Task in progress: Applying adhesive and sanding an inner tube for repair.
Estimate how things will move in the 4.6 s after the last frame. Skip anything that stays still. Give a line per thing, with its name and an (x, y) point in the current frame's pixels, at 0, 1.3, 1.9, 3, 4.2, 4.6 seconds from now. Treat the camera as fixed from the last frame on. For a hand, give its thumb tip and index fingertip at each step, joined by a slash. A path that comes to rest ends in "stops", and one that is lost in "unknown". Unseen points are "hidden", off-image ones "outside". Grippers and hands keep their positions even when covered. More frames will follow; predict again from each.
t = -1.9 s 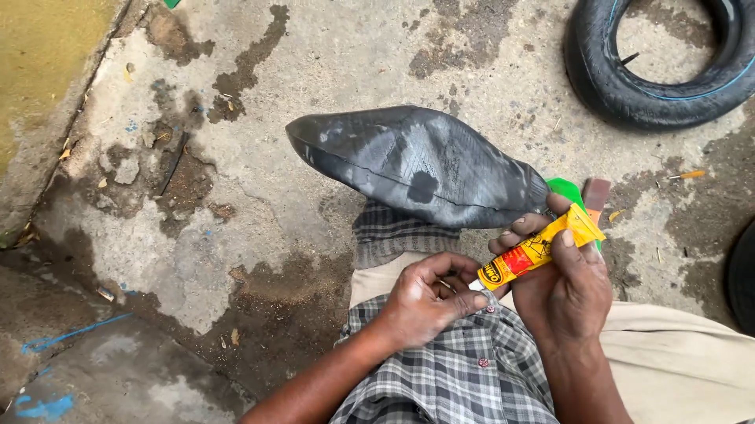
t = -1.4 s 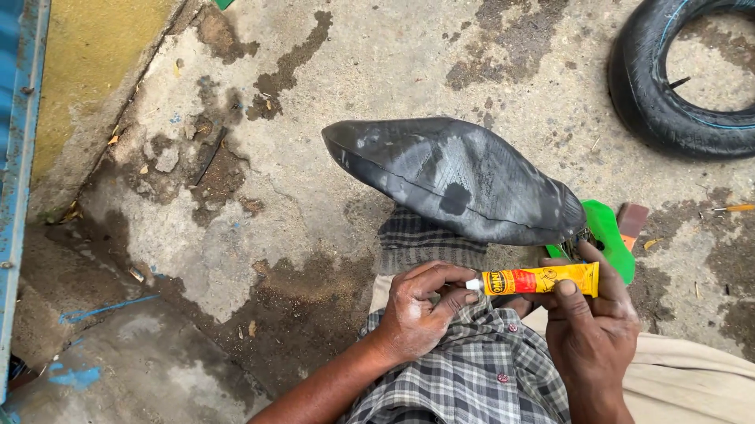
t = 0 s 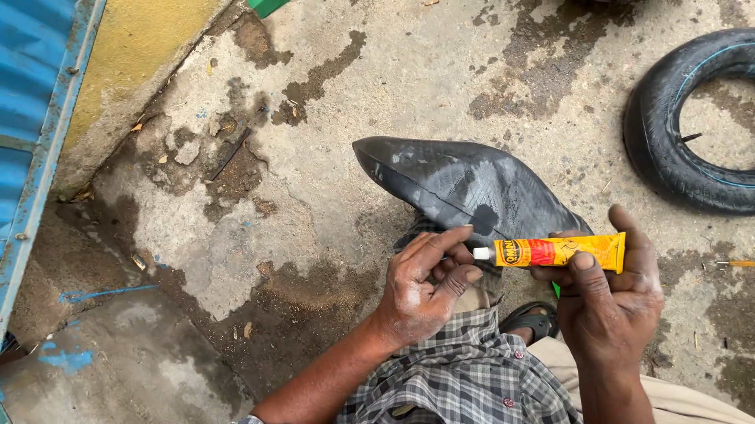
yellow glue tube: (557, 252) (535, 217) (540, 214) (552, 218) (538, 214) (542, 213)
small white glue cap: (481, 253) (470, 218) (477, 217) (471, 219) stops
left hand: (480, 273)/(474, 239) (466, 231)/(465, 202) (471, 230)/(473, 210) (471, 228)/(466, 209) stops
right hand: (586, 255)/(609, 212) (561, 216)/(572, 183) (567, 214)/(575, 183) (570, 219)/(602, 183) (542, 214)/(595, 171) (546, 211)/(599, 169)

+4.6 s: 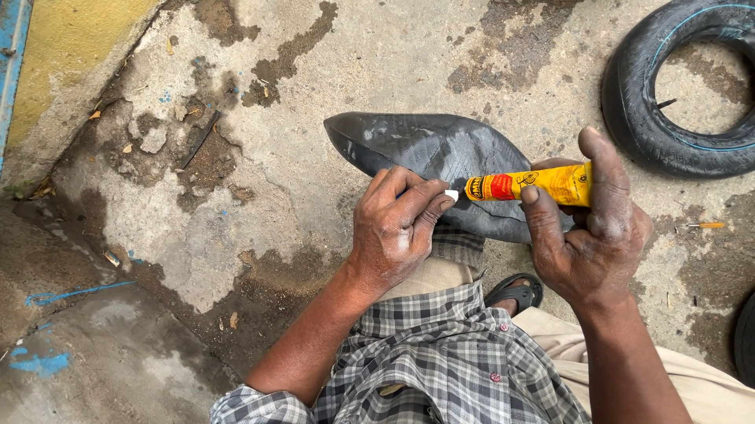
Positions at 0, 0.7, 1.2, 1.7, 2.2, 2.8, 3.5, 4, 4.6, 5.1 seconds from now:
yellow glue tube: (528, 186) (499, 204) (561, 194) (552, 187) (587, 192) (569, 190) (561, 185) (619, 238) hidden hidden
small white glue cap: (452, 194) (452, 193) (453, 195) (461, 190) (487, 192) (481, 184) (479, 186) hidden hidden hidden
round repair patch: hidden (407, 194) hidden hidden hidden hidden (423, 165) hidden hidden hidden
deflated black inner tube: (439, 155) (439, 155) (439, 155) (439, 155) (439, 155) (439, 155) (439, 155) (439, 155) (438, 180) (435, 172)
left hand: (452, 203)/(446, 188) (454, 203)/(445, 184) (450, 201)/(451, 188) (456, 193)/(459, 181) (486, 204)/(489, 184) (486, 206)/(490, 155) (484, 201)/(485, 166) (389, 202)/(412, 210) (405, 199)/(417, 216) (408, 199)/(428, 221)
right hand: (533, 184)/(587, 136) (495, 214)/(528, 162) (583, 191)/(624, 147) (583, 185)/(616, 143) (625, 192)/(661, 144) (599, 190)/(626, 150) (596, 186)/(616, 147) (628, 233)/(654, 217) (550, 213)/(562, 188) (440, 254)/(448, 203)

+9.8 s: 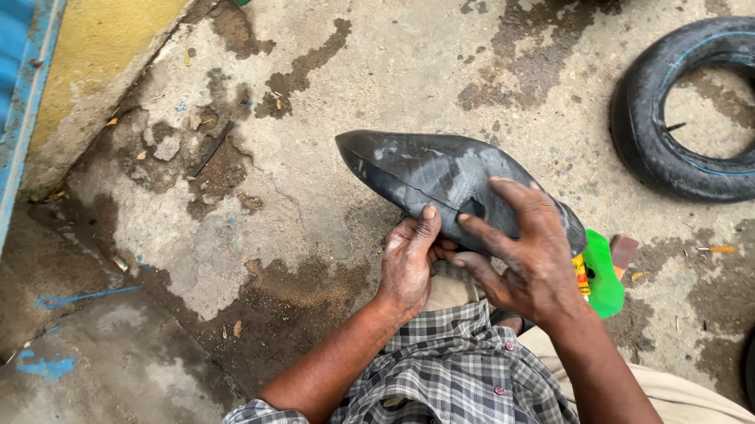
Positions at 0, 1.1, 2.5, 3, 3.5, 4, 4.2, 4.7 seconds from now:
right hand: (459, 263)/(465, 220) (466, 262)/(476, 216) (469, 266)/(480, 218) (458, 272)/(464, 226) (464, 265)/(474, 218) (463, 261)/(471, 215) (458, 268)/(469, 221) (459, 248)/(470, 204)

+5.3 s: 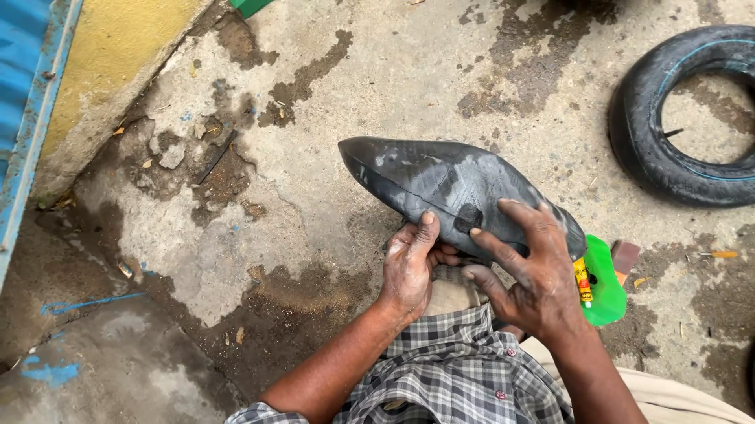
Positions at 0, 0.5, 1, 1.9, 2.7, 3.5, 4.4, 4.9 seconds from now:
left hand: (427, 217)/(445, 234) (428, 218)/(446, 233) (426, 218)/(445, 231) (428, 219)/(448, 231) (420, 221)/(436, 236) (480, 263)/(517, 266) (528, 304)/(528, 275) (523, 291)/(526, 268)
right hand: (465, 270)/(475, 229) (460, 273)/(471, 230) (455, 268)/(464, 225) (456, 258)/(469, 214) (498, 264)/(526, 235) (510, 315)/(529, 293) (550, 303)/(574, 270) (551, 294)/(562, 275)

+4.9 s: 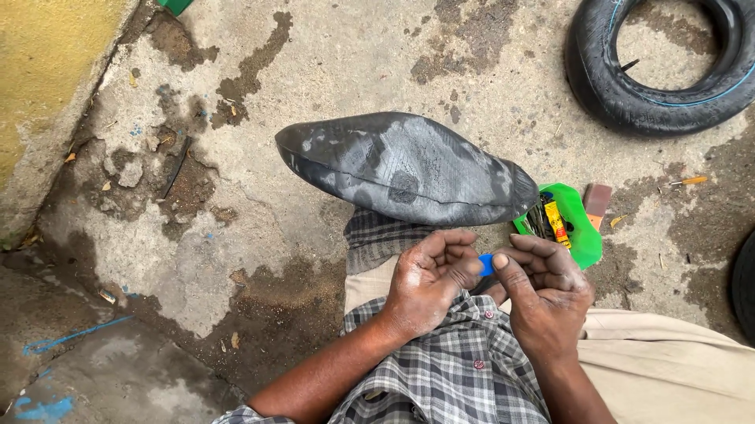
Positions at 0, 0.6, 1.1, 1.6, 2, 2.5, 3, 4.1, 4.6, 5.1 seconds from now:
round repair patch: (486, 265) (481, 262) (481, 269) (484, 268) (479, 261) (472, 251) (430, 234) (439, 243) (439, 250) (421, 249)
blue patch backing piece: hidden hidden hidden hidden (483, 264) (522, 186) (459, 151) (459, 151) (459, 151) hidden
blue patch backing piece: hidden hidden hidden hidden hidden (473, 252) (425, 235) (436, 244) (444, 248) (493, 113)
left hand: (474, 264)/(476, 240) (474, 264)/(478, 240) (471, 269)/(477, 237) (478, 274)/(475, 242) (476, 267)/(470, 234) (466, 255)/(457, 215) (421, 241)/(409, 212) (424, 238)/(415, 208) (429, 246)/(421, 218) (403, 242)/(394, 226)
right hand: (503, 261)/(513, 240) (500, 261)/(508, 241) (493, 254)/(503, 232) (498, 257)/(509, 239) (497, 266)/(515, 237) (540, 174)/(552, 139) (449, 246)/(460, 200) (455, 256)/(466, 225) (463, 241)/(470, 215) (492, 221)/(506, 193)

